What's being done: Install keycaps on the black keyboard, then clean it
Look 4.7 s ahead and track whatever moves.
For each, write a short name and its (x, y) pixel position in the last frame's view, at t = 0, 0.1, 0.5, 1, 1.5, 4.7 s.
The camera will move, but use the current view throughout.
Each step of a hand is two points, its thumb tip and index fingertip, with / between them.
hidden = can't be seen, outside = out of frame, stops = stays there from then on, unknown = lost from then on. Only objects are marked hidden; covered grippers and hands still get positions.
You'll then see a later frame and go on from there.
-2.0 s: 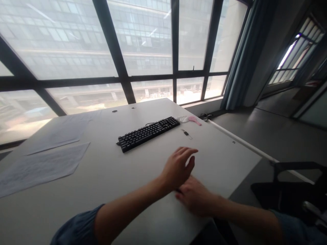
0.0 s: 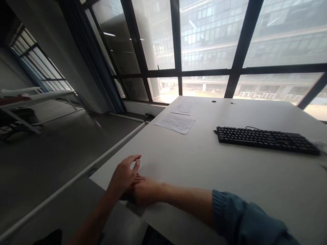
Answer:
purple cloth: (153, 177) (140, 177) (143, 154) (173, 160) (284, 204) outside
left hand: (139, 160)/(141, 157) (137, 168)/(140, 163) (140, 170)/(140, 159) (163, 161)/(167, 155) (272, 192)/(270, 195) unknown
right hand: (140, 192)/(132, 187) (143, 187)/(131, 187) (148, 161)/(140, 159) (173, 166)/(163, 158) (284, 212)/(270, 191) unknown

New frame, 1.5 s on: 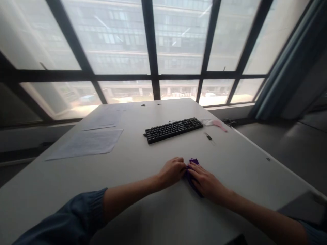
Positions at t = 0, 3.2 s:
purple cloth: (193, 173) (230, 140)

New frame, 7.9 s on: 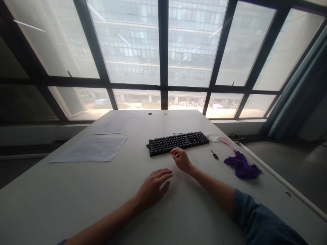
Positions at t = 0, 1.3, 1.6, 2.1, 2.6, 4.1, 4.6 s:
black keyboard: (179, 143) (169, 143) (169, 146) (168, 147) (169, 149) (168, 153) (166, 157)
left hand: (166, 182)/(173, 176) (145, 154)/(140, 148) (144, 153)/(137, 148) (141, 153)/(137, 148) (134, 151)/(133, 148) (132, 152)/(130, 149) (129, 156)/(127, 153)
right hand: (174, 154)/(170, 153) (198, 139)/(200, 138) (199, 139)/(201, 139) (200, 139)/(200, 139) (200, 139)/(200, 141) (200, 141)/(198, 142) (200, 144)/(198, 146)

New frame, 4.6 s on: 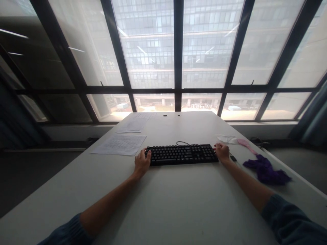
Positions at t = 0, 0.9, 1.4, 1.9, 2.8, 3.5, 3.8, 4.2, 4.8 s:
purple cloth: (267, 171) (267, 171) (267, 171) (267, 171) (267, 171) (259, 167) (254, 164) (244, 164) (244, 164)
black keyboard: (182, 154) (179, 160) (180, 160) (180, 161) (180, 161) (175, 161) stops
white wipe: (228, 140) (228, 140) (228, 140) (228, 140) (228, 140) (228, 140) (228, 140) (229, 139) (198, 127)
left hand: (149, 152)/(147, 149) (143, 153)/(143, 151) (143, 153)/(143, 151) (142, 153)/(143, 152) (143, 152)/(141, 150) (140, 158)/(140, 151) (141, 158)/(141, 151) (139, 154)/(140, 152) (139, 159)/(142, 153)

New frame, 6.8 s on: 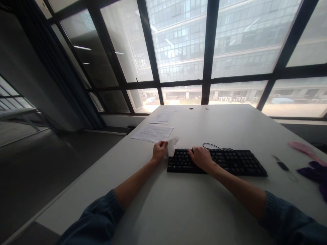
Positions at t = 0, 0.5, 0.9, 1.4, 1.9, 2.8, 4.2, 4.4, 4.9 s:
white wipe: (172, 146) (171, 151) (176, 153) (179, 161) (174, 163) (172, 157) (176, 155) stops
left hand: (168, 142)/(168, 145) (168, 145)/(166, 146) (171, 150)/(173, 146) (176, 162)/(179, 160) (176, 163)/(179, 166) (169, 152)/(170, 149) (166, 151)/(167, 149) stops
right hand: (188, 149)/(193, 154) (188, 150)/(193, 154) (189, 150)/(193, 153) (191, 150)/(193, 153) (178, 164)/(171, 156) (174, 173)/(167, 167) (173, 167)/(169, 165) stops

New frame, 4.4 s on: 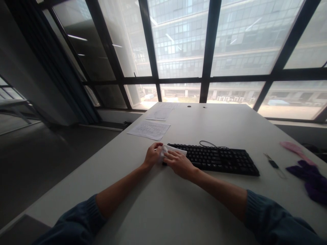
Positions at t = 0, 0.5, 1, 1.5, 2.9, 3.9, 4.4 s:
white wipe: (172, 152) (172, 152) (177, 151) (186, 150) (178, 152) (175, 155) (176, 155)
right hand: (168, 164)/(163, 162) (166, 163)/(162, 161) (170, 157)/(171, 156) (171, 157)/(178, 147) (166, 166)/(169, 152) (166, 171)/(164, 159) (165, 168)/(164, 156)

